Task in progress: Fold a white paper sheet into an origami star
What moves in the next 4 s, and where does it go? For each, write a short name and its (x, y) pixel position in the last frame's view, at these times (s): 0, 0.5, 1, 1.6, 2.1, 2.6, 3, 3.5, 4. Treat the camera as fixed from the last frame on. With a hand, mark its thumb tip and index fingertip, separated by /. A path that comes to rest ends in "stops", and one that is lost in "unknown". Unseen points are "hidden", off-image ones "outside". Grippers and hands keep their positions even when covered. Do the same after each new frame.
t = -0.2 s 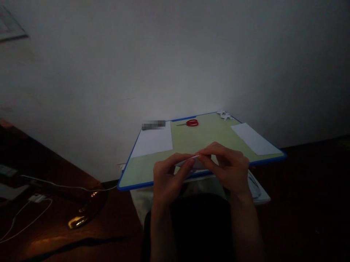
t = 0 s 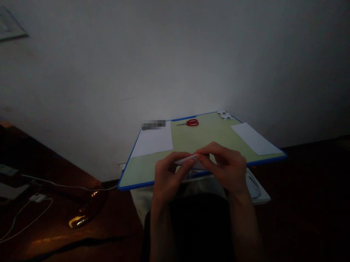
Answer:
left hand: (194, 161)/(192, 158) (195, 160)/(190, 157) (195, 160)/(193, 157) (190, 154)/(192, 153) (192, 153)/(190, 150) (191, 157)/(192, 154) (188, 153)/(188, 154) (186, 154)/(187, 152) (196, 163)/(195, 159)
right hand: (198, 157)/(198, 155) (195, 155)/(194, 152) (196, 152)/(195, 148) (194, 152)/(193, 147) (195, 153)/(192, 148) (193, 156)/(192, 152) (194, 157)/(189, 152) (192, 173)/(189, 161) (195, 156)/(198, 158)

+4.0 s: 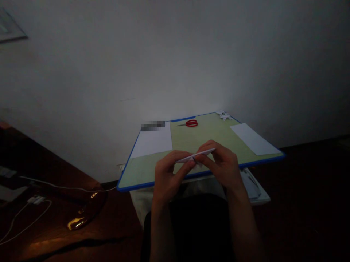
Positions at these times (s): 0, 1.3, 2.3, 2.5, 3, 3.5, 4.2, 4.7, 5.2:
folded white origami paper: (194, 156) (190, 157) (187, 152) (188, 153) (191, 150) (196, 154) (194, 155) (192, 154) (192, 148)
left hand: (195, 163)/(195, 159) (190, 159)/(189, 160) (189, 156)/(184, 159) (191, 158)/(186, 160) (187, 155)/(184, 156) (191, 159)/(189, 162) (193, 161)/(188, 165) (194, 165)/(188, 157) (190, 156)/(187, 157)
right hand: (195, 156)/(197, 158) (192, 159)/(196, 163) (192, 155)/(191, 152) (190, 157)/(192, 158) (192, 152)/(194, 154) (193, 155)/(195, 157) (192, 158)/(194, 156) (194, 154)/(197, 156) (195, 149)/(196, 152)

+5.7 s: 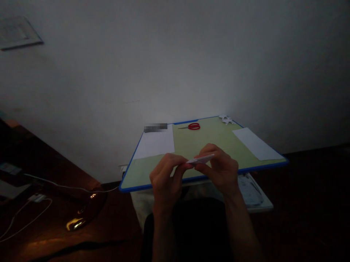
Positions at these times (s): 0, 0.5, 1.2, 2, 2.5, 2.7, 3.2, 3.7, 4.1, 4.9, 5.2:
folded white origami paper: (199, 160) (201, 153) (194, 160) (195, 159) (197, 160) (195, 161) (195, 153) (194, 149) (191, 147) (192, 150) (192, 153)
left hand: (190, 162)/(189, 167) (194, 162)/(192, 162) (189, 158)/(187, 159) (188, 158)/(186, 161) (191, 160)/(189, 164) (191, 158)/(187, 162) (192, 156)/(187, 160) (193, 159)/(184, 146) (188, 156)/(184, 145) (182, 155)/(185, 147) (193, 158)/(191, 159)
right hand: (194, 166)/(197, 162) (197, 156)/(200, 155) (197, 154)/(197, 160) (190, 164)/(193, 164) (196, 161)/(198, 161) (196, 158)/(198, 159) (197, 154)/(197, 151) (203, 148)/(207, 141) (202, 151)/(204, 146) (204, 153)/(206, 151) (201, 151)/(202, 147)

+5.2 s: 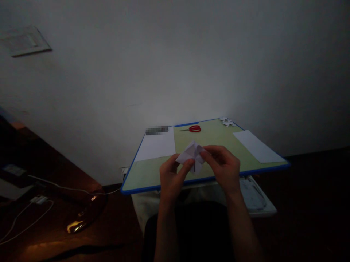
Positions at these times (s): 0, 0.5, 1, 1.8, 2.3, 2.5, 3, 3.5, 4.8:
folded white origami paper: (192, 156) (190, 161) (191, 165) (192, 167) (191, 167) (188, 161) (188, 161) (188, 164) (192, 166)
left hand: (194, 160)/(191, 161) (192, 158)/(189, 157) (195, 161)/(192, 153) (197, 167)/(194, 155) (194, 165)/(192, 154) (193, 161)/(190, 150) (192, 158)/(189, 150) (192, 159)/(187, 151) (198, 161)/(194, 156)
right hand: (201, 154)/(203, 149) (195, 157)/(195, 153) (197, 160)/(196, 158) (198, 164)/(199, 165) (198, 160)/(195, 160) (196, 159)/(195, 159) stops

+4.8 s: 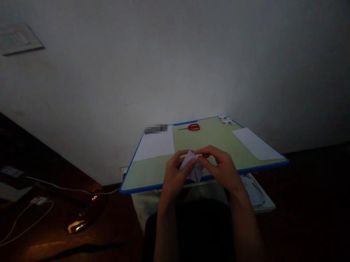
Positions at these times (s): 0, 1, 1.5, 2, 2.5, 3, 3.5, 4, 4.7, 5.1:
folded white origami paper: (192, 164) (193, 166) (194, 167) (195, 168) (195, 168) (196, 168) (195, 168) (194, 165) (194, 167) (189, 157)
left hand: (198, 160)/(194, 154) (198, 161)/(195, 157) (198, 163)/(199, 157) (200, 164)/(200, 161) (200, 165)/(198, 158) (200, 163)/(193, 160) (200, 162)/(192, 159) (200, 160)/(198, 164) (202, 167)/(198, 165) (197, 160)/(188, 157)

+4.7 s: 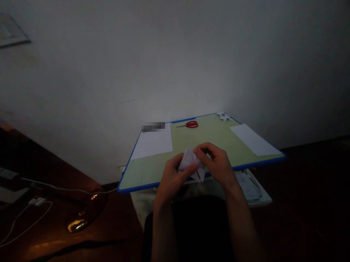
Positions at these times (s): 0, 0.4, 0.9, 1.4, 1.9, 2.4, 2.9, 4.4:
folded white origami paper: (192, 164) (187, 154) (184, 151) (184, 152) (184, 152) (183, 154) (190, 159) (186, 154)
left hand: (200, 164)/(196, 162) (194, 157)/(186, 154) (189, 152)/(178, 145) (189, 153)/(179, 146) (189, 154)/(180, 147) (189, 153)/(182, 150) (195, 159)/(185, 145) (192, 155)/(183, 148)
right hand: (195, 151)/(195, 154) (195, 149)/(196, 149) (195, 153)/(195, 150) (194, 157)/(193, 153) (195, 154)/(198, 138) (195, 156)/(197, 141) (200, 159)/(195, 153) (200, 155)/(198, 157)

